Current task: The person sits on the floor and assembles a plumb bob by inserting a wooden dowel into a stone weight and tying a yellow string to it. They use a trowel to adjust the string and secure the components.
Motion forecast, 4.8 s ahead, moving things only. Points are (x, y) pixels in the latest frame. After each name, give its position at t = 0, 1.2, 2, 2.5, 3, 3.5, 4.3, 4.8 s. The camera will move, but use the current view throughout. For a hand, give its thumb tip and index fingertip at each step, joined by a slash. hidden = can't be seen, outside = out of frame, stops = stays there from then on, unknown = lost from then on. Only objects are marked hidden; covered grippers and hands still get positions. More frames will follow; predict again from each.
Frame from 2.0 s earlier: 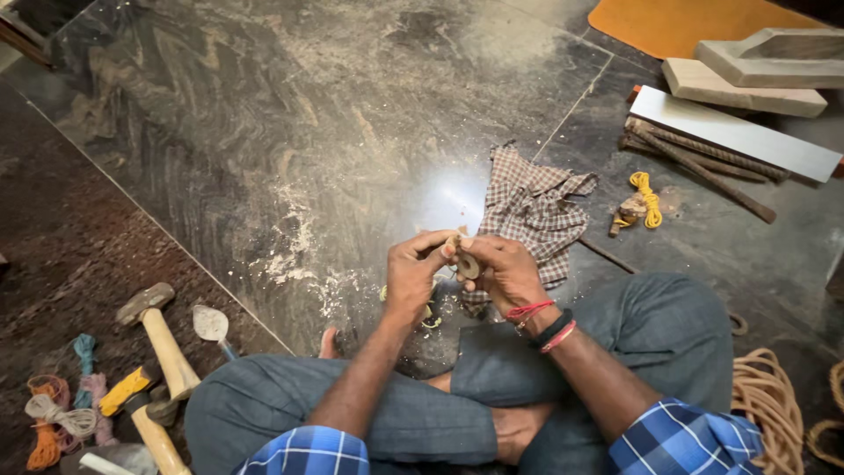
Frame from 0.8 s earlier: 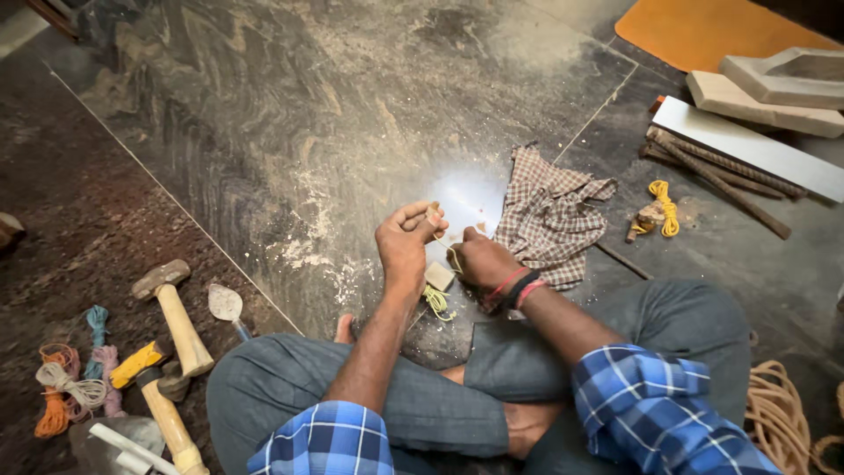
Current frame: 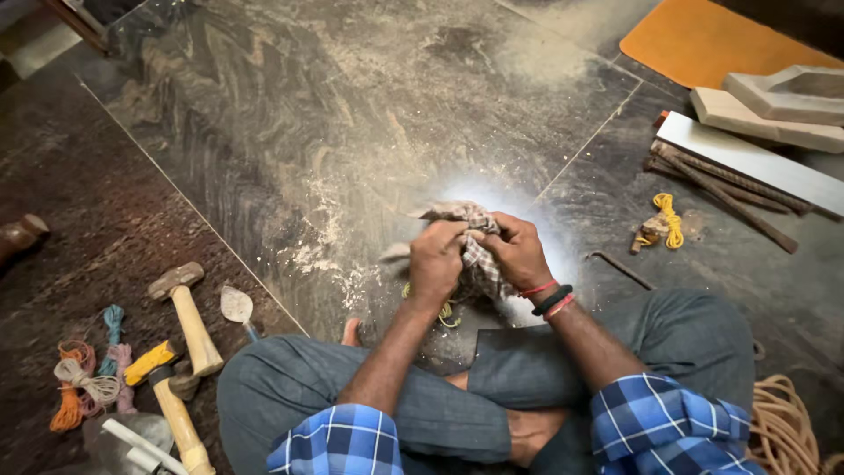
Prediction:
checkered cloth: (472, 248) (484, 294) (483, 281) (474, 275) (501, 241) (460, 277) (462, 309) (461, 305)
left hand: (460, 235)/(469, 229) (477, 243)/(477, 249) (469, 251)/(474, 247) (457, 241)/(469, 258) (457, 232)/(464, 219) (447, 256)/(451, 246) (463, 256)/(471, 253) (468, 242)/(470, 257)
right hand: (472, 237)/(469, 231) (494, 223)/(491, 241) (492, 231)/(486, 239) (492, 219)/(485, 227) (531, 195)/(516, 196) (471, 223)/(469, 233) (482, 240)/(471, 239) (483, 234)/(476, 242)

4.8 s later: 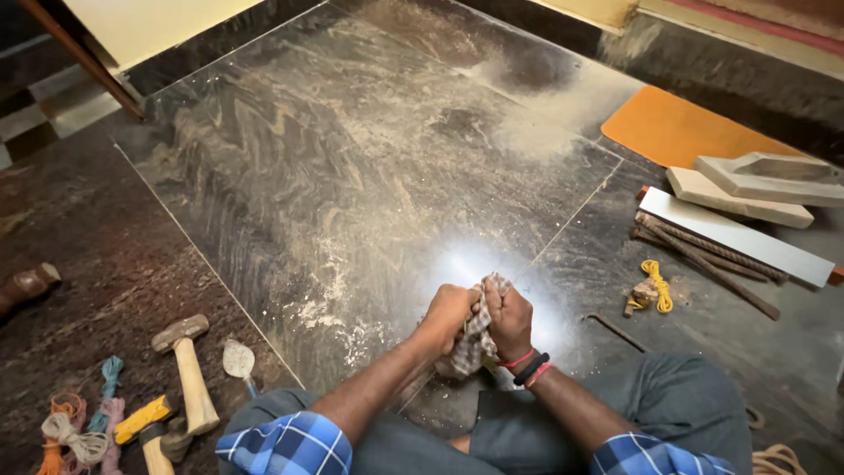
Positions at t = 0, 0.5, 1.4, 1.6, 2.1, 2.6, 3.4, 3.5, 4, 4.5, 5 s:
checkered cloth: (472, 336) (472, 355) (542, 299) (563, 264) stops
round stone plumb bob weight: hidden hidden (468, 320) (468, 315) (496, 270) (514, 282) (477, 268) (477, 269) (480, 269) (477, 291) (482, 306)
small wooden dowel plug: hidden hidden (442, 259) (451, 261) (446, 260) (448, 257) (463, 269) (465, 269) (463, 268) (447, 258) (452, 276)
yellow-green string bundle with square block: hidden hidden (460, 348) (446, 342) (440, 343) (442, 338) (441, 339) (441, 340) (442, 341) (442, 339) (448, 336)
left hand: (476, 293)/(478, 308) (472, 305)/(475, 299) (444, 257)/(456, 252) (454, 264)/(462, 254) (442, 259)/(453, 259) (446, 269)/(447, 252) (462, 274)/(468, 264) (463, 276)/(467, 264) (461, 274)/(464, 262) (446, 266)/(449, 258) (453, 281)/(451, 277)
right hand: (490, 285)/(484, 293) (490, 284)/(483, 294) (551, 277)/(555, 257) (469, 317)/(467, 308) (516, 271)/(494, 249) (523, 284)/(514, 284) (496, 264)/(468, 254) (497, 263)/(469, 253) (500, 263)/(470, 252) (474, 293)/(470, 280) (480, 306)/(476, 291)

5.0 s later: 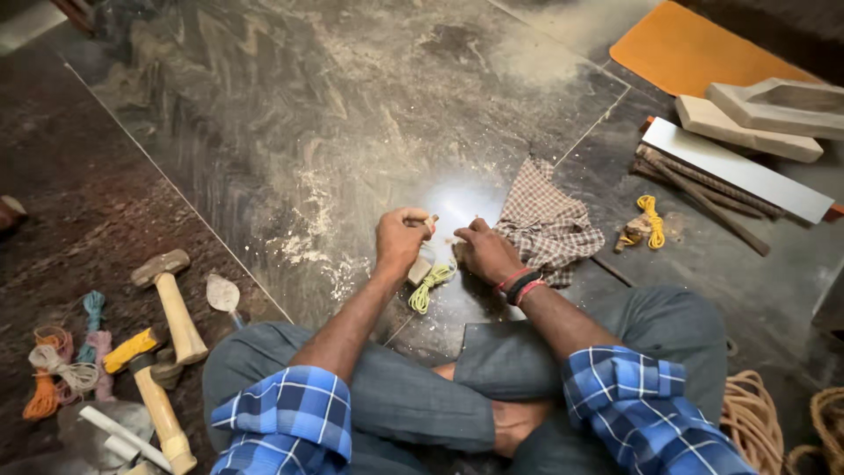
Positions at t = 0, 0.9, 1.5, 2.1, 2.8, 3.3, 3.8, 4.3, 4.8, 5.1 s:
round stone plumb bob weight: (463, 251) hidden hidden (466, 232) stops
small wooden dowel plug: (431, 220) hidden hidden (456, 193) (421, 176) (435, 171) (439, 173) (444, 186) (441, 169) (452, 181)
yellow-green string bundle with square block: (427, 284) (437, 276) (437, 276) (437, 276) (437, 276) (437, 276) (432, 265) (442, 264) (445, 264) (452, 262)
small trowel with blue handle: (227, 301) (227, 301) (256, 202) (479, 157) (489, 130) (460, 159) (462, 157) (456, 160) (468, 154) (459, 150)
left hand: (432, 226)/(431, 222) (270, 246)/(273, 246) (329, 213)/(319, 219) (470, 205)/(469, 182) (429, 174)/(434, 168) (443, 174)/(440, 165) (435, 173)/(443, 165) (439, 179)/(444, 172) (438, 169)/(444, 161) (454, 178)/(453, 170)
right hand: (462, 250)/(457, 234) (488, 238)/(488, 232) (510, 234)/(501, 229) (474, 189)/(465, 193) (476, 188)/(472, 179) (470, 220)/(468, 198) (471, 220)/(467, 197) (465, 220)/(464, 196) (474, 218)/(475, 192) (465, 216)/(464, 190)

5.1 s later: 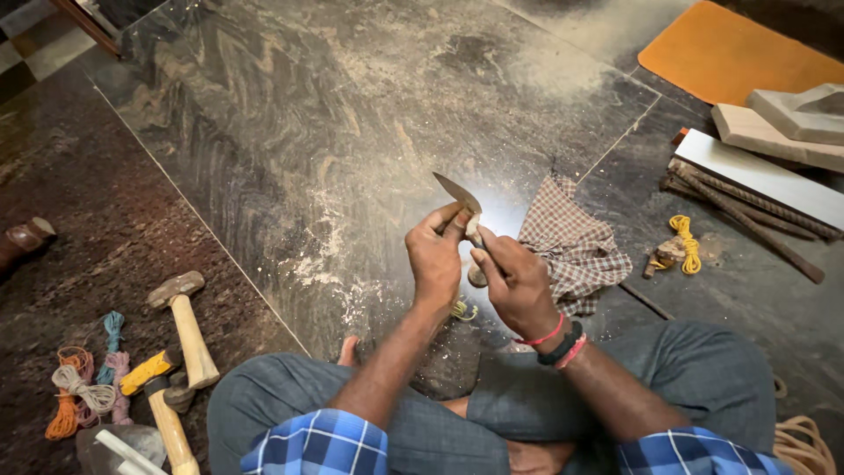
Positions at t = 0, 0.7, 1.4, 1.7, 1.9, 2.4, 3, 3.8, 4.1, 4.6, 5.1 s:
small wooden dowel plug: (464, 215) (445, 213) (445, 212) (446, 204) (445, 208) (449, 204) (453, 209) (444, 205) (452, 205) (453, 212) (447, 216)
yellow-green string bundle with square block: (462, 309) (457, 304) (453, 306) (453, 305) (453, 305) (454, 303) (454, 306) (441, 308) (446, 307) (447, 305) (450, 302)
small trowel with blue handle: (470, 215) (462, 221) (474, 226) (477, 223) (473, 225) (473, 225) (472, 224) (516, 202) (508, 201) (485, 221) (473, 223)
left hand: (467, 212)/(467, 203) (439, 208)/(454, 214) (438, 212)/(451, 210) (441, 211)/(450, 202) (442, 207)/(453, 201) (450, 203)/(460, 205) (452, 213)/(463, 221) (441, 211)/(448, 199) (441, 207)/(459, 208) (447, 210)/(462, 212) (449, 215)/(453, 209)
right hand: (478, 256)/(477, 229) (472, 266)/(470, 238) (481, 262)/(482, 238) (484, 260)/(485, 237) (480, 264)/(479, 240) (483, 260)/(478, 232) (483, 260)/(478, 232) (527, 239)/(516, 232) (522, 239)/(510, 230) (498, 260)/(496, 237) (481, 260)/(479, 240)

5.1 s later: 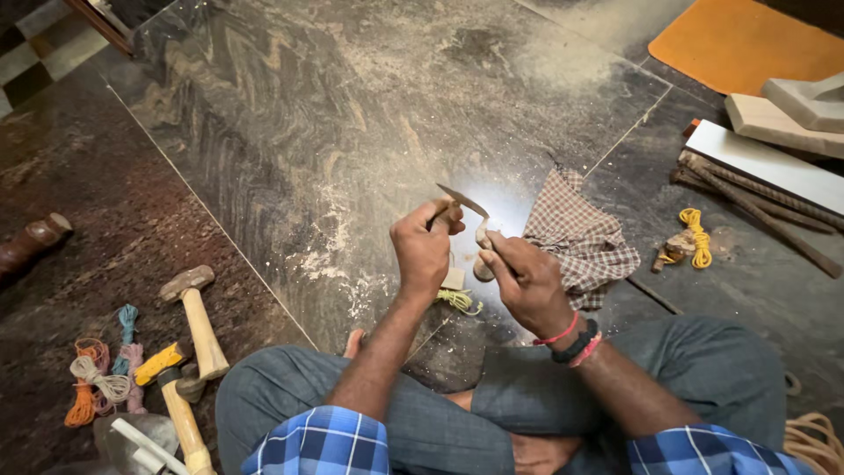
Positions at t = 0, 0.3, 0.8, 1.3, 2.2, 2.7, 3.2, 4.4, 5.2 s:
round stone plumb bob weight: (483, 269) (483, 269) (483, 269) (483, 269) (538, 211) hidden hidden (522, 206) (508, 213)
small wooden dowel plug: (451, 211) (447, 208) (453, 212) (441, 208) (467, 239) (473, 227) (477, 226) (461, 200) hidden
yellow-green string bundle with square block: (455, 297) (455, 293) (458, 296) (451, 290) (455, 304) (453, 306) (450, 311) hidden (464, 243)
small trowel with blue handle: (477, 218) (480, 216) (492, 211) (496, 226) (501, 252) (494, 225) (478, 267) stops
left hand: (454, 210)/(457, 204) (451, 214)/(446, 201) (456, 213)/(452, 202) (446, 209)/(444, 200) (471, 231)/(483, 231) (477, 237)/(472, 218) (477, 235)/(478, 218) (458, 200)/(468, 196) (405, 244)/(407, 247)
right hand: (485, 255)/(484, 235) (487, 248)/(486, 229) (491, 248)/(494, 225) (501, 244)/(510, 240) (564, 197)/(536, 200) (494, 248)/(507, 255) (499, 227)/(499, 238) (545, 189)/(507, 187) (506, 217)/(507, 199)

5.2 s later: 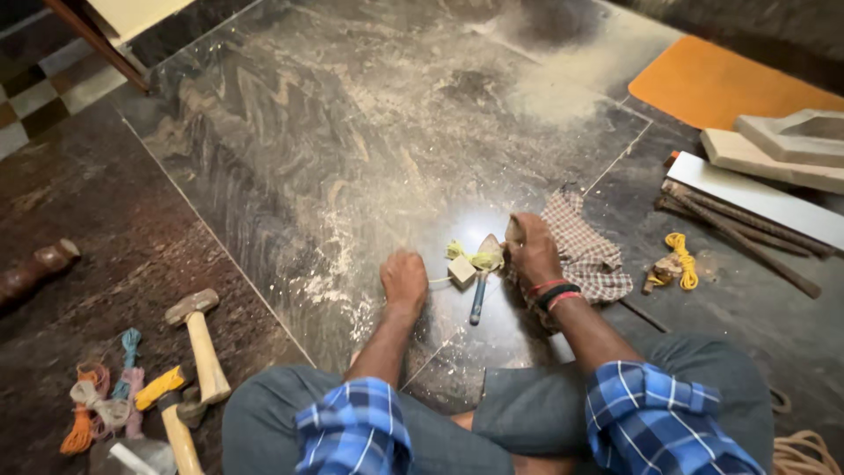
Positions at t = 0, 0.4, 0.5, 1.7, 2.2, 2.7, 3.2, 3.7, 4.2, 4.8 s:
round stone plumb bob weight: (514, 232) (512, 241) (514, 233) (521, 241) (516, 239) (515, 243) (514, 243) (512, 245) (510, 251) (509, 252)
left hand: (414, 261)/(415, 264) (424, 263)/(424, 264) (429, 259)/(428, 264) (496, 240)/(499, 230) (493, 242)/(503, 225) (498, 242)/(503, 234) (498, 245)/(505, 236) (496, 248)/(501, 239) (495, 253)/(496, 248) (494, 254)/(496, 247)
right hand: (512, 237)/(513, 219) (513, 230)/(510, 219) (516, 231)/(510, 219) (538, 239)/(523, 221) (520, 253)/(517, 216) (515, 257)/(516, 221) (512, 259)/(512, 222) (510, 258)/(509, 225) (505, 264)/(503, 233) (506, 262)/(505, 234)

